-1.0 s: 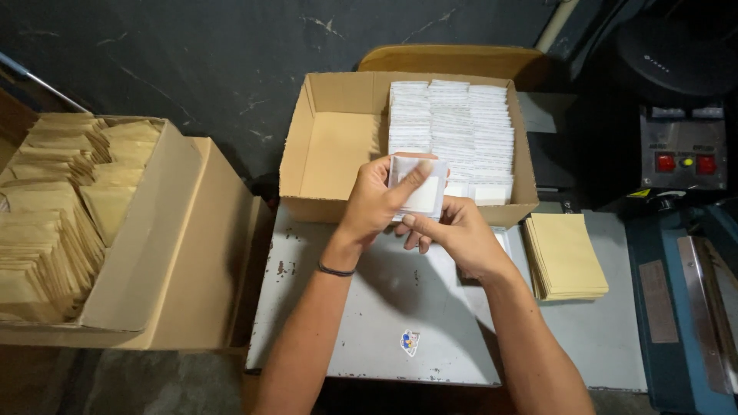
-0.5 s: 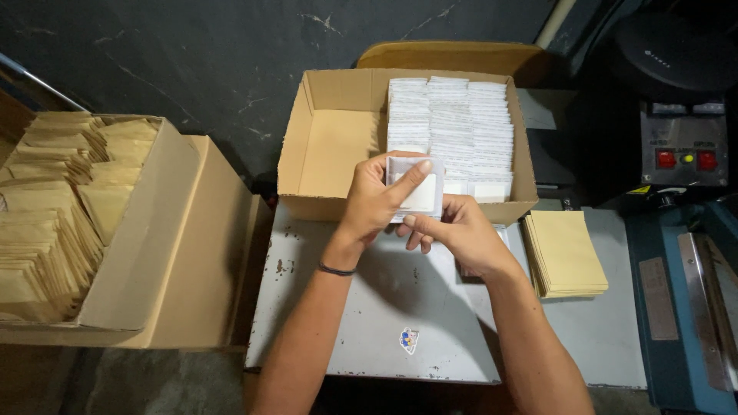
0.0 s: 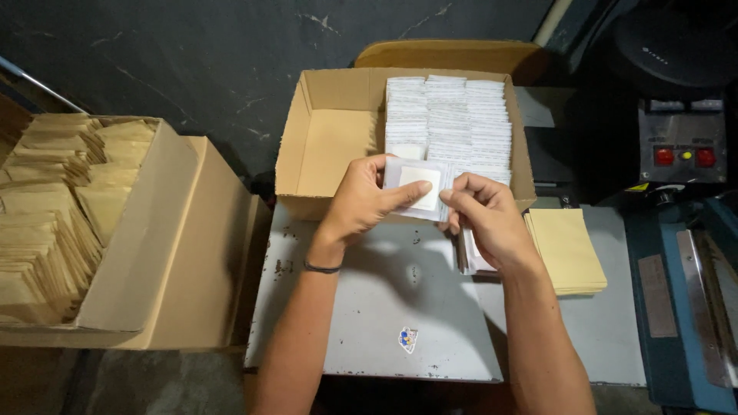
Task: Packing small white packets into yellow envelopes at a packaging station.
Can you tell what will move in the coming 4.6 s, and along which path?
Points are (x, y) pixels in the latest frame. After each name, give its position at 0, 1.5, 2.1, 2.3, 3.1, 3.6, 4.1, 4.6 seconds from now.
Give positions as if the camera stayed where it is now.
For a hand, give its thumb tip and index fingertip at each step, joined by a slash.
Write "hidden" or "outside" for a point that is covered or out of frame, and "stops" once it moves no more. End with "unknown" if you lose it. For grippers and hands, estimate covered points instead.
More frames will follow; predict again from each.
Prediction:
small white packet in a clear plastic sleeve: (417, 189) (441, 202) (443, 201) (444, 204) (479, 237) (497, 247) stops
left hand: (435, 188)/(421, 177) (439, 186)/(434, 191) (439, 199)/(434, 193) (443, 198)/(438, 193) (477, 236)/(473, 229) (493, 258)/(492, 245) (483, 258)/(472, 248) (481, 254)/(467, 245)
right hand: (441, 193)/(444, 199) (449, 176)/(452, 186) (445, 187)/(451, 194) (445, 190)/(450, 196) (474, 223)/(480, 228) (505, 245)/(510, 246) (509, 249)/(530, 241) (506, 246)/(524, 242)

